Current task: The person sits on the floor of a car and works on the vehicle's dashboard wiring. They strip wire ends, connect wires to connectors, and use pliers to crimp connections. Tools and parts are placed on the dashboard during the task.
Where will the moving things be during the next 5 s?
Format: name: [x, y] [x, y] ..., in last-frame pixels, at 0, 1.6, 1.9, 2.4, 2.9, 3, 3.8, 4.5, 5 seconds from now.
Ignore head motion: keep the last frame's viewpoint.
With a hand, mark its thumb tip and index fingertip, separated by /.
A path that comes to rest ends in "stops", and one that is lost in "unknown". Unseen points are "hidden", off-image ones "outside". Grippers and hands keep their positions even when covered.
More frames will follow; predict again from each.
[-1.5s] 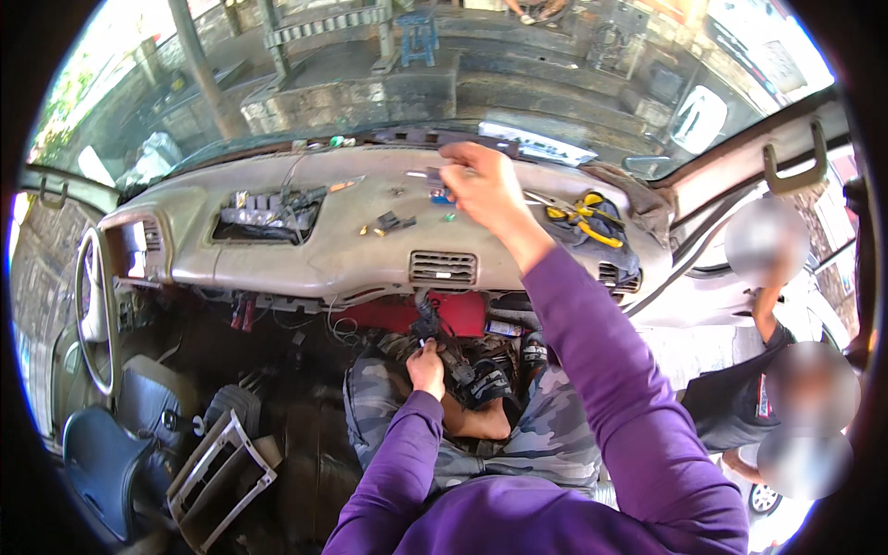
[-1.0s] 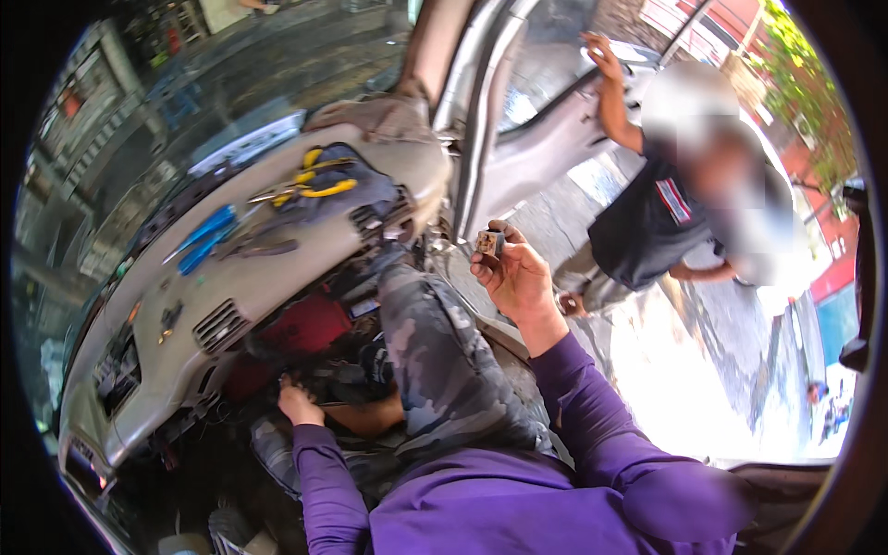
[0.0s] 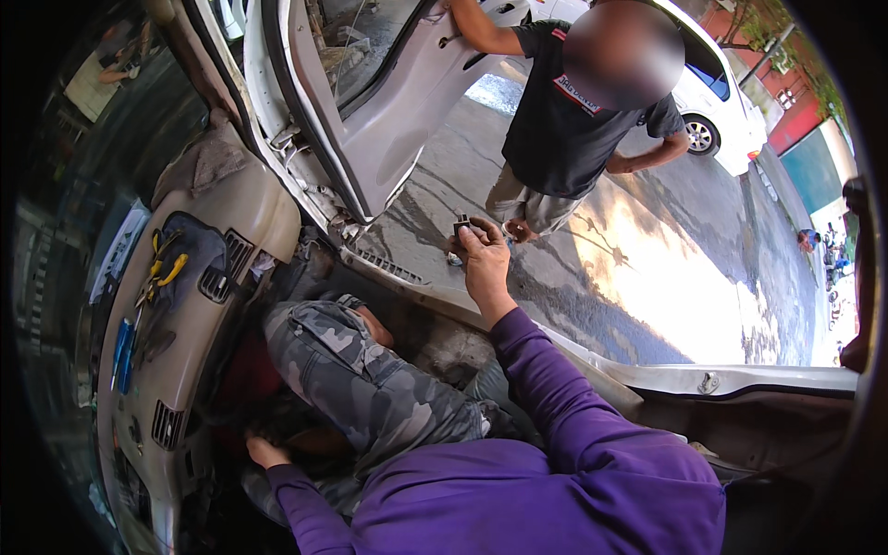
dark cube relay: [466, 232] [118, 373] [123, 402] stops
left hand: [248, 425]/[255, 415] [268, 413]/[274, 415] [266, 417]/[275, 414] [266, 418]/[274, 415] [266, 417]/[277, 414] [263, 418]/[276, 415] [271, 422]/[273, 423] [272, 424]/[273, 421] [268, 420]/[278, 413]
right hand: [463, 229]/[470, 220] [126, 375]/[118, 369] [195, 426]/[191, 419] [260, 406]/[256, 390] [246, 409]/[252, 410] [247, 408]/[257, 408] [258, 426]/[260, 412] [265, 418]/[269, 405] [271, 405]/[270, 393]

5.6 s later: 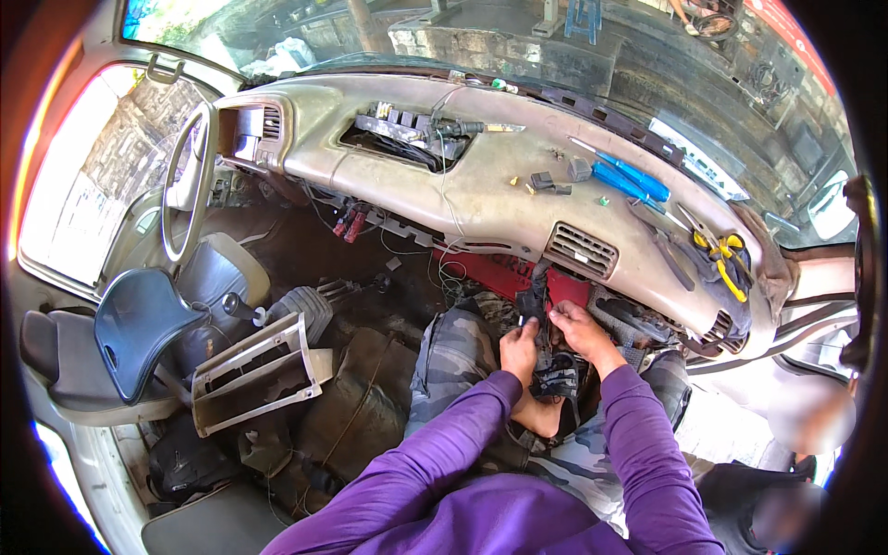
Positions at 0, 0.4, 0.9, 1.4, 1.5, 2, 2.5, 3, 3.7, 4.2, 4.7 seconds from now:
right hand: [550, 314]/[545, 315] [547, 337]/[549, 330] [537, 331]/[540, 318] [545, 315]/[537, 316] [542, 326]/[538, 315] [552, 309]/[544, 315] [545, 326]/[543, 328] [539, 321]/[538, 314] [542, 330]/[545, 330] [536, 337]/[540, 320] [545, 314]/[539, 326]

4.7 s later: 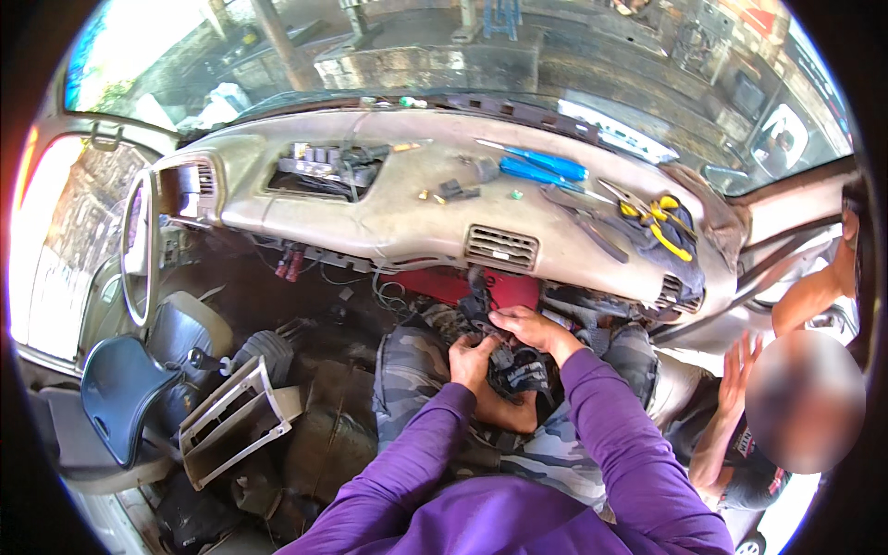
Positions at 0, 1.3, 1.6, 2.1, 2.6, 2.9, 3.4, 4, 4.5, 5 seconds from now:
left hand: [494, 336]/[485, 335] [478, 320]/[486, 337] [488, 334]/[489, 337] [479, 321]/[488, 335] [482, 336]/[482, 334] [477, 322]/[482, 334] [481, 330]/[481, 334] [460, 320]/[470, 333] [488, 332]/[489, 335] [488, 325]/[492, 329]
right hand: [490, 315]/[488, 328] [496, 324]/[498, 323] [497, 336]/[501, 330] [495, 315]/[494, 322] [493, 317]/[492, 326] [493, 318]/[490, 316] [489, 318]/[497, 327] [476, 330]/[479, 323] [493, 307]/[486, 314] [496, 329]/[504, 326]

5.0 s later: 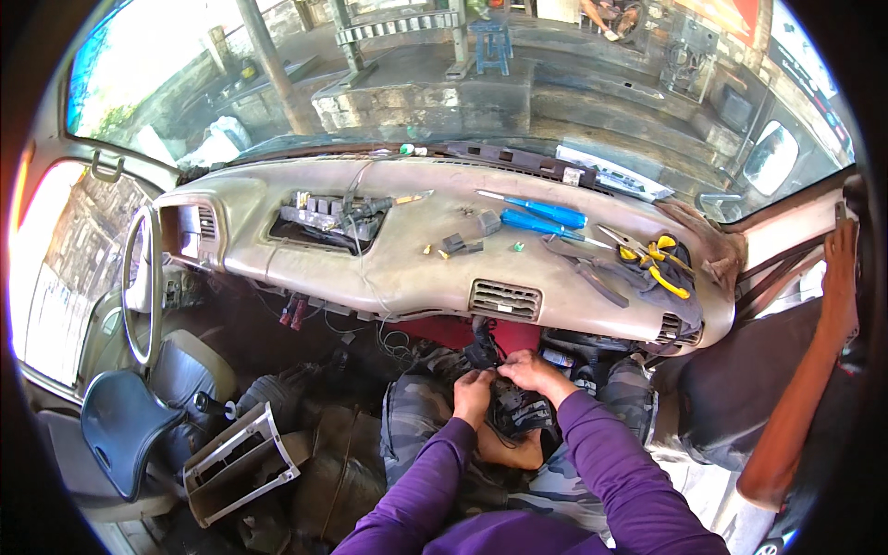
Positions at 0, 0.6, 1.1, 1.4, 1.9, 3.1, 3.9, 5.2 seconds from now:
left hand: [490, 369]/[494, 372] [472, 363]/[482, 378] [489, 373]/[486, 375] [475, 358]/[488, 374] [473, 362]/[485, 374] [478, 362]/[487, 376] [492, 364]/[489, 365] [492, 358]/[487, 360]
right hand: [498, 372]/[505, 368] [493, 362]/[492, 357] [498, 354]/[500, 362] [505, 352]/[500, 353] [494, 365]/[493, 361] [496, 361]/[495, 355] [494, 375]/[504, 373] [576, 190]/[584, 175]

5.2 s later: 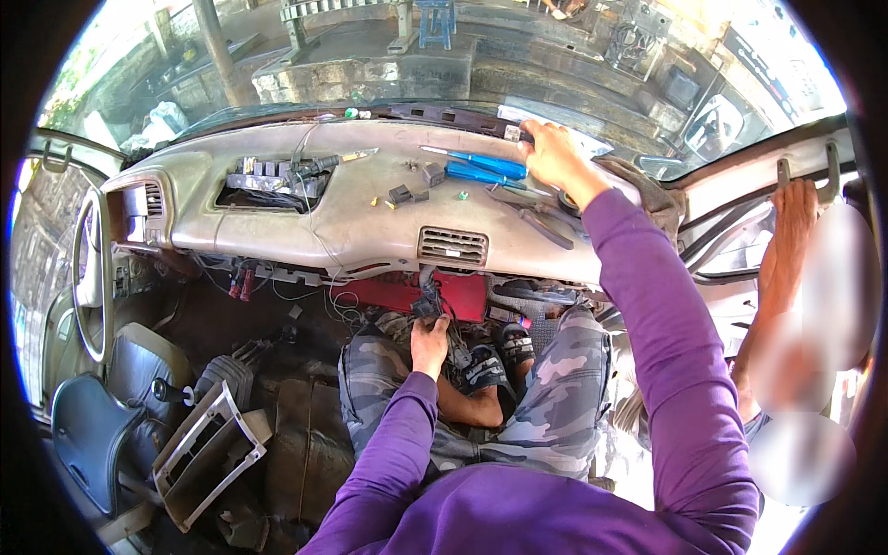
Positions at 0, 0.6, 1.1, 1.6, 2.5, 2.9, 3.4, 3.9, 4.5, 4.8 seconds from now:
gray metal relay: [527, 136] [500, 150] [508, 269] [513, 323] [485, 383] [494, 506] [412, 404] [378, 353] [319, 358] [306, 362]
thin gray wire: [284, 516] [284, 516] [284, 516] [284, 516] [273, 484] [324, 441] [340, 378] [338, 331] [384, 355] [356, 422]
left hand: [439, 316]/[434, 320] [448, 316]/[437, 318] [447, 367]/[436, 352] [271, 504]/[270, 497] [219, 524]/[235, 521] [225, 366]/[218, 345] [199, 310]/[196, 314] [380, 397]/[355, 339] [322, 366]/[316, 342] [309, 368]/[309, 347]
right hand: [515, 145]/[523, 132] [497, 150]/[493, 134] [511, 275]/[507, 246] [516, 291]/[508, 307] [470, 358]/[455, 331] [542, 455]/[502, 461] [537, 414]/[529, 401] [388, 337]/[380, 307] [313, 313]/[305, 308] [277, 302]/[275, 313]

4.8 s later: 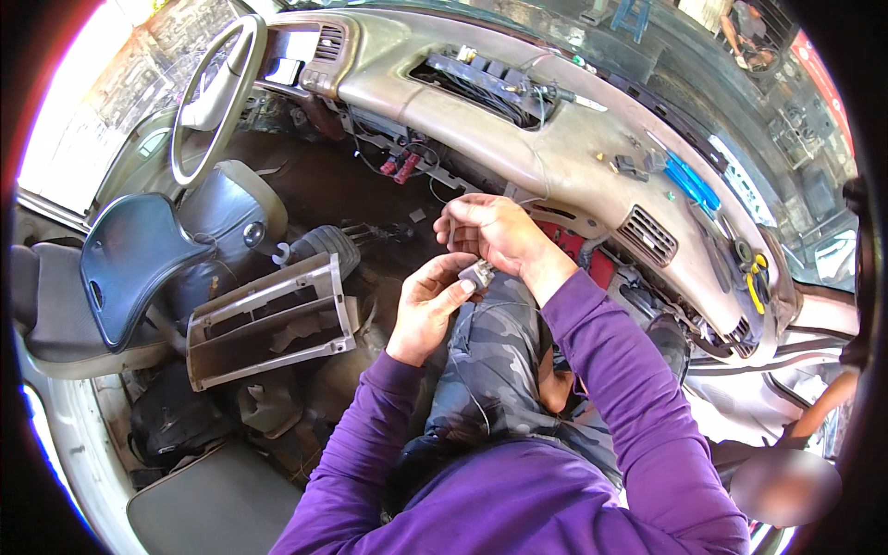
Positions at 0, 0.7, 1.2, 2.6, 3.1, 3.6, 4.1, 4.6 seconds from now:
gray metal relay: [476, 276] [402, 183] [398, 162] hidden hidden hidden hidden hidden
thin gray wire: [465, 354] [494, 316] [493, 298] [484, 297] [486, 299] [489, 294] [479, 281] [431, 301]
left hand: [470, 283]/[474, 261] [389, 182]/[398, 166] [397, 158]/[395, 151] [412, 150]/[404, 146] [412, 154]/[404, 149] stops
right hand: [458, 201]/[448, 210] [466, 213]/[466, 217] [455, 192]/[457, 196] [440, 185]/[442, 192] [436, 182]/[439, 187] [429, 178]/[431, 179] [424, 168]/[427, 164] [424, 172]/[427, 163]

